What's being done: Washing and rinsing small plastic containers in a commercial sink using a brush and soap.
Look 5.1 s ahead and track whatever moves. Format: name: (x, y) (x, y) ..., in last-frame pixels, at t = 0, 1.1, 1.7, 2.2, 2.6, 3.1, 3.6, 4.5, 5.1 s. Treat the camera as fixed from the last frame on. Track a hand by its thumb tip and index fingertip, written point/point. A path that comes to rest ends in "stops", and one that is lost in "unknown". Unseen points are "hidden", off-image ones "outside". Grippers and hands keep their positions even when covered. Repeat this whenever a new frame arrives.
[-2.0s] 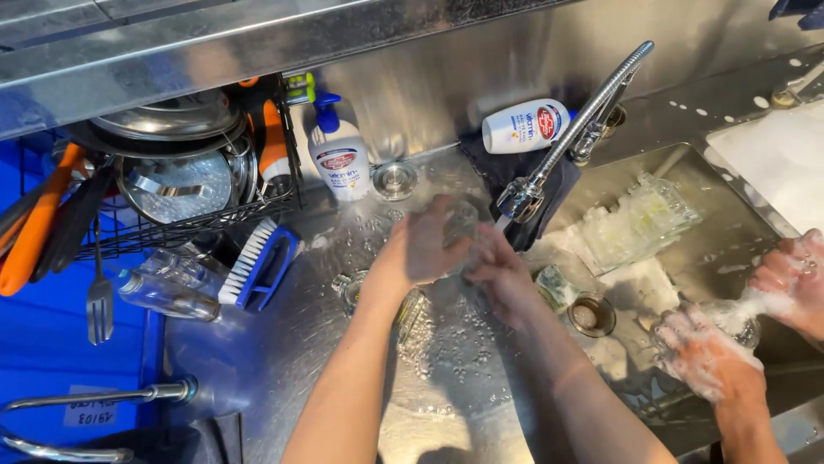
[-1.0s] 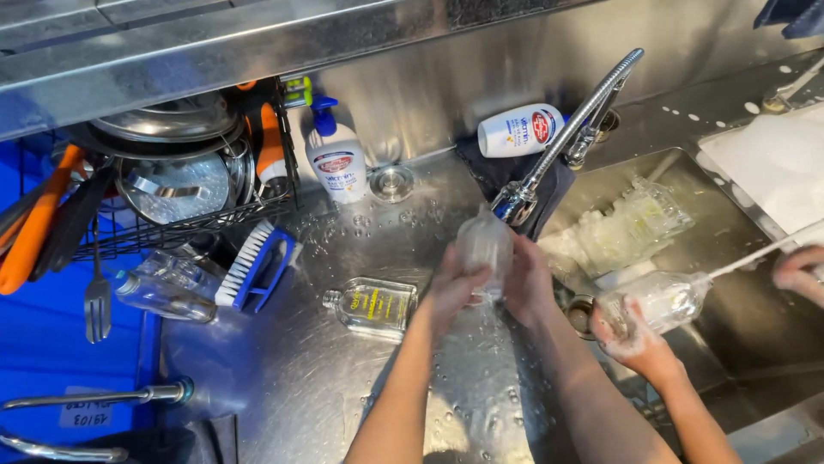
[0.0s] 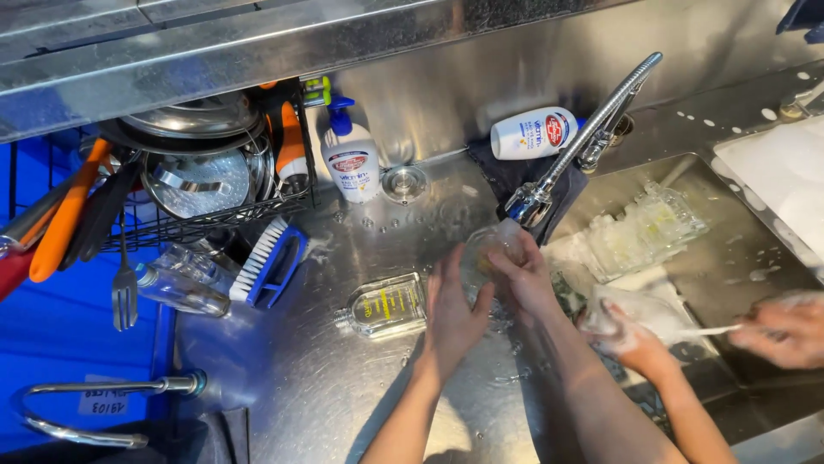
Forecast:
clear flat bottle with yellow label: (489, 262) (468, 251) (447, 244) (407, 209) (372, 240) (377, 279) stops
clear flat bottle with yellow label: (385, 307) (385, 307) (385, 307) (416, 286) (495, 256) (479, 261) (479, 265) (503, 280) (442, 273)
left hand: (489, 286)/(464, 244) (454, 316)/(445, 297) (466, 242)/(427, 218) (416, 219)/(399, 179) (390, 250)/(357, 226) (375, 305)/(357, 302) (537, 395)/(498, 331) (488, 415)/(449, 345) (516, 422)/(510, 367)
right hand: (490, 254)/(504, 229) (489, 232)/(488, 229) (474, 239)/(468, 224) (424, 320)/(424, 266) (484, 223)/(505, 236) (487, 257)/(496, 241) (485, 261)/(493, 239) (490, 264)/(500, 248) (469, 243)/(464, 247)

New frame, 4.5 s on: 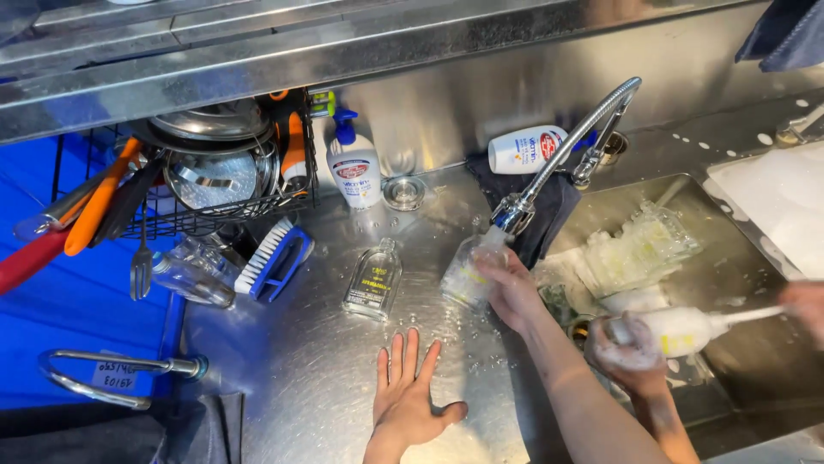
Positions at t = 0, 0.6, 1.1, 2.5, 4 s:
clear flat bottle with yellow label: (372, 280) (372, 280) (372, 280) (480, 257) (482, 272)
clear flat bottle with yellow label: (472, 269) (427, 261) (424, 274) (416, 207) hidden
left hand: (466, 406)/(436, 340) (496, 417)/(493, 365) (480, 386)/(481, 356) (399, 217)/(422, 230) (488, 273)/(478, 249)
right hand: (478, 266)/(489, 252) (459, 246)/(454, 249) (452, 253)/(439, 258) (441, 261)/(483, 237) (489, 271)/(497, 250)

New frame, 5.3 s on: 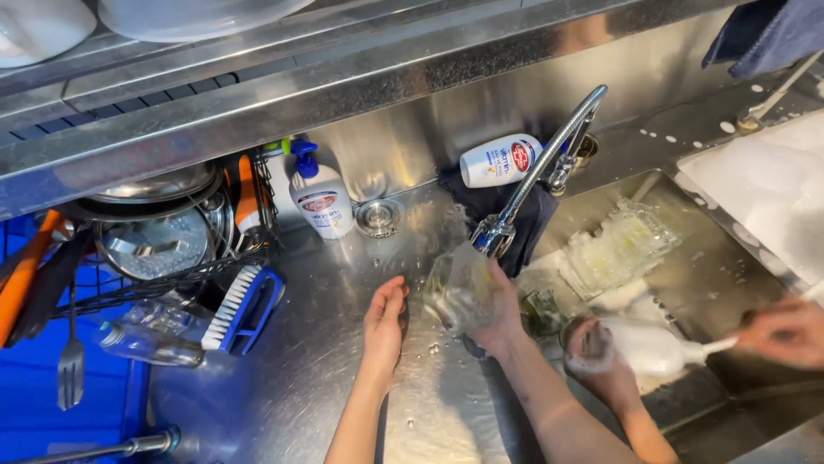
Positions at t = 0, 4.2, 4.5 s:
left hand: (398, 293)/(404, 282) (380, 429)/(326, 406) (496, 366)/(457, 328)
right hand: (484, 262)/(469, 271) (459, 266)/(466, 253) (463, 246)/(449, 251)

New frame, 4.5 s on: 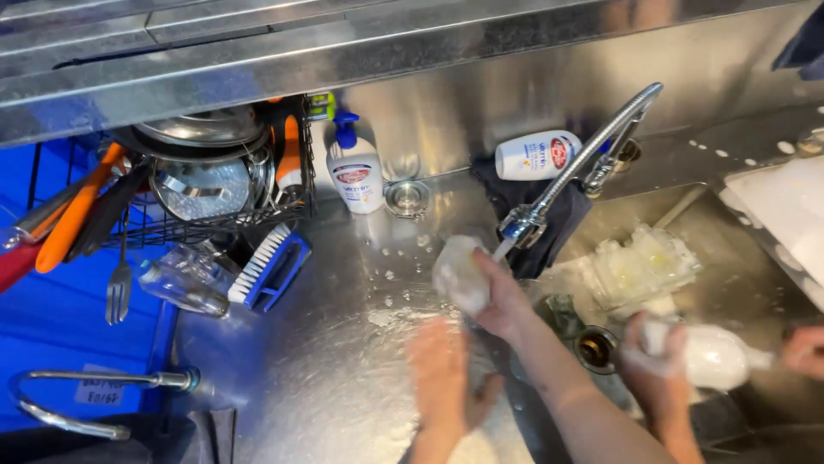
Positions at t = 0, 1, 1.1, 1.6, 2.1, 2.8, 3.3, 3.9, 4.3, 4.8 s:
soapy flat bottle with yellow label: (462, 273) (477, 276) (475, 274) (462, 281) (460, 265) (473, 290) (472, 277) (450, 263) (472, 268) (481, 264)
left hand: (497, 376)/(463, 332) (432, 302)/(438, 292) (434, 318)/(439, 306) (453, 341)/(452, 324) (425, 320)/(418, 307) (492, 386)/(468, 333) (494, 382)/(469, 334) (489, 395)/(468, 337) (490, 388)/(467, 339) (474, 386)/(463, 350)
right hand: (479, 251)/(465, 255) (478, 259)/(456, 266) (475, 261)/(448, 266) (460, 257)/(454, 261) (458, 257)/(469, 248) (475, 285)/(496, 267) (483, 275)/(484, 263) (462, 253)/(444, 256) (479, 259)/(443, 276) (483, 261)/(455, 270)

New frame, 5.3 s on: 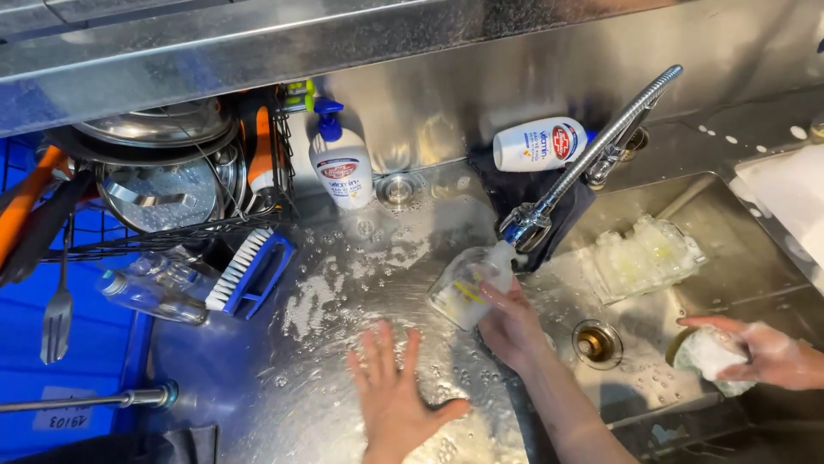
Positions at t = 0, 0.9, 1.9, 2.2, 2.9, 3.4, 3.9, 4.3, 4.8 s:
soapy flat bottle with yellow label: (471, 285) (479, 285) (425, 255) stops
left hand: (473, 404)/(409, 328) (469, 357)/(427, 317) (418, 345)/(414, 324) (471, 339)/(440, 297) (470, 399)/(458, 364) (482, 408)/(458, 361) (485, 408)/(460, 359) (487, 408)/(460, 361) (478, 393)/(456, 355)
right hand: (482, 287)/(481, 270) (489, 277)/(486, 264) (616, 269)/(625, 242) (626, 252)/(657, 233) (468, 298)/(475, 268) (474, 296)/(484, 267) (487, 281)/(482, 269) (475, 275)/(460, 274) (485, 269)/(459, 269)

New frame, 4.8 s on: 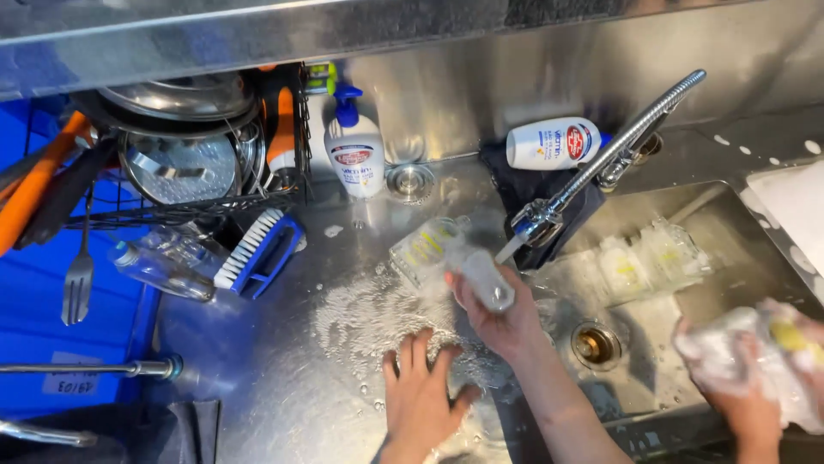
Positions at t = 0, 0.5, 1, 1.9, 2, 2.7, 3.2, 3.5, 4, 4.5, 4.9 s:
soapy flat bottle with yellow label: (426, 250) (426, 250) (426, 250) (426, 250) (426, 250) (426, 250) (459, 242) (462, 237) (427, 245) stops
foam-filled flat bottle with yellow label: (482, 277) (488, 261) (479, 278) (486, 287) (483, 287) (493, 268) (556, 344) (554, 335) (551, 322) (485, 285) (479, 282)
left hand: (480, 388)/(460, 350) (452, 293)/(439, 259) (433, 310)/(437, 261) (433, 300)/(439, 257) (434, 301)/(439, 258) (445, 272)/(447, 257) (464, 237)/(444, 217) (467, 226)/(450, 208) (419, 240)/(397, 236) (416, 257)/(386, 246) (424, 399)/(371, 348)
right hand: (494, 267)/(467, 265) (498, 244)/(470, 249) (480, 270)/(500, 249) (474, 288)/(495, 263) (476, 285)/(496, 262) (505, 254)/(497, 250) (559, 284)/(554, 277) (547, 357)/(551, 357) (558, 312)/(544, 309) (487, 272)/(494, 260) (483, 279)/(493, 263)

